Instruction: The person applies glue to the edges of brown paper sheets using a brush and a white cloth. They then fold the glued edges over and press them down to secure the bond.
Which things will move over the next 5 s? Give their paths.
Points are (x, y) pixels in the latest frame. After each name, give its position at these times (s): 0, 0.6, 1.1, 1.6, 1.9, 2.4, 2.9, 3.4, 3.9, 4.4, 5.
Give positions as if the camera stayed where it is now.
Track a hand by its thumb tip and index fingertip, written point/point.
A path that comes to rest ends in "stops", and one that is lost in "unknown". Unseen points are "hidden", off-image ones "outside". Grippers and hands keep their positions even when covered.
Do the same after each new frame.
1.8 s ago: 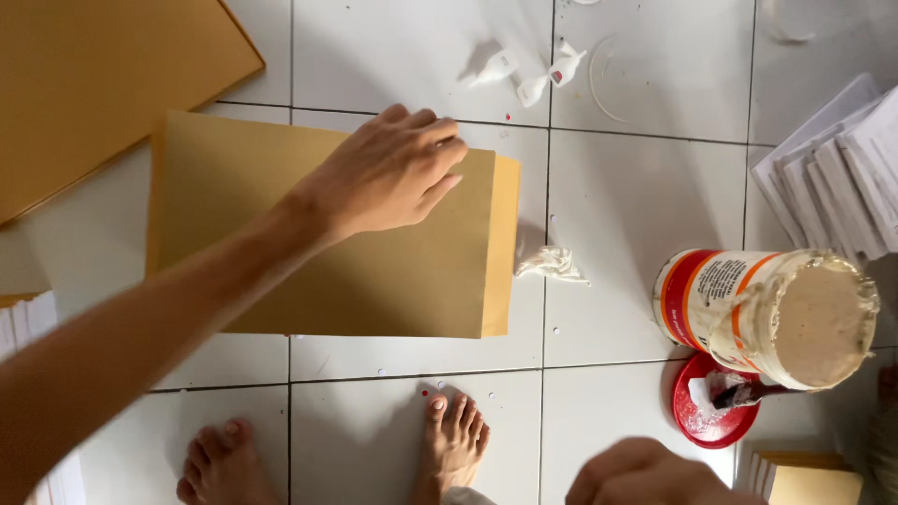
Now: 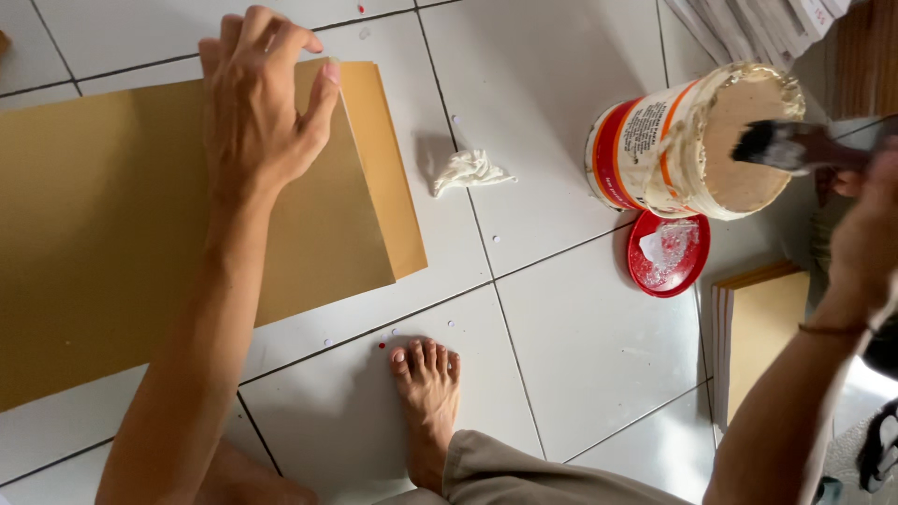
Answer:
dark-handled glue brush: (814, 149) (768, 157) (818, 286) (672, 267) (742, 270) (738, 277) (757, 279) (797, 151) (772, 154) (810, 185) (826, 152)
left hand: (329, 75)/(314, 66) (322, 81)/(309, 76) (325, 86)/(309, 80) (325, 83)/(311, 83) (323, 85)/(308, 85) (327, 85)/(313, 85) (326, 83)/(311, 80) (321, 79)/(303, 80) (320, 73)/(304, 73) (340, 32)/(325, 33) (329, 33)/(315, 36)
right hand: (865, 148)/(864, 140) (799, 162)/(803, 154) (866, 333)/(856, 329) (673, 264)/(663, 273) (786, 280)/(770, 284) (524, 339)/(520, 335) (579, 344)/(580, 337) (867, 157)/(847, 163) (793, 148)/(788, 151) (895, 224)/(871, 231) (877, 162)/(856, 161)

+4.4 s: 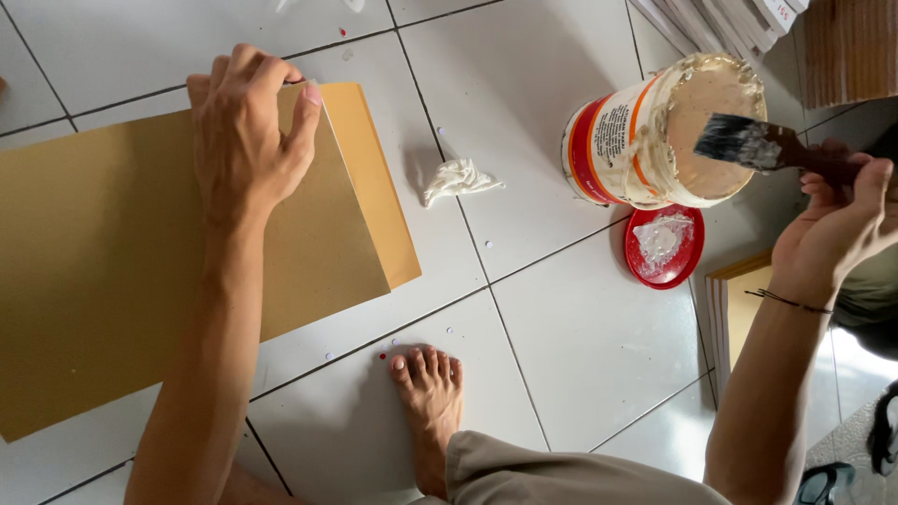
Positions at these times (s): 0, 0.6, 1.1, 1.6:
dark-handled glue brush: (793, 151) (801, 122) (770, 156) (746, 83)
left hand: (312, 97)/(298, 98) (302, 100)/(289, 104) (314, 28)/(303, 30) (307, 25)/(296, 28)
right hand: (884, 175)/(861, 184) (854, 121)/(835, 122) (770, 155)/(773, 162) (722, 115)/(723, 117)

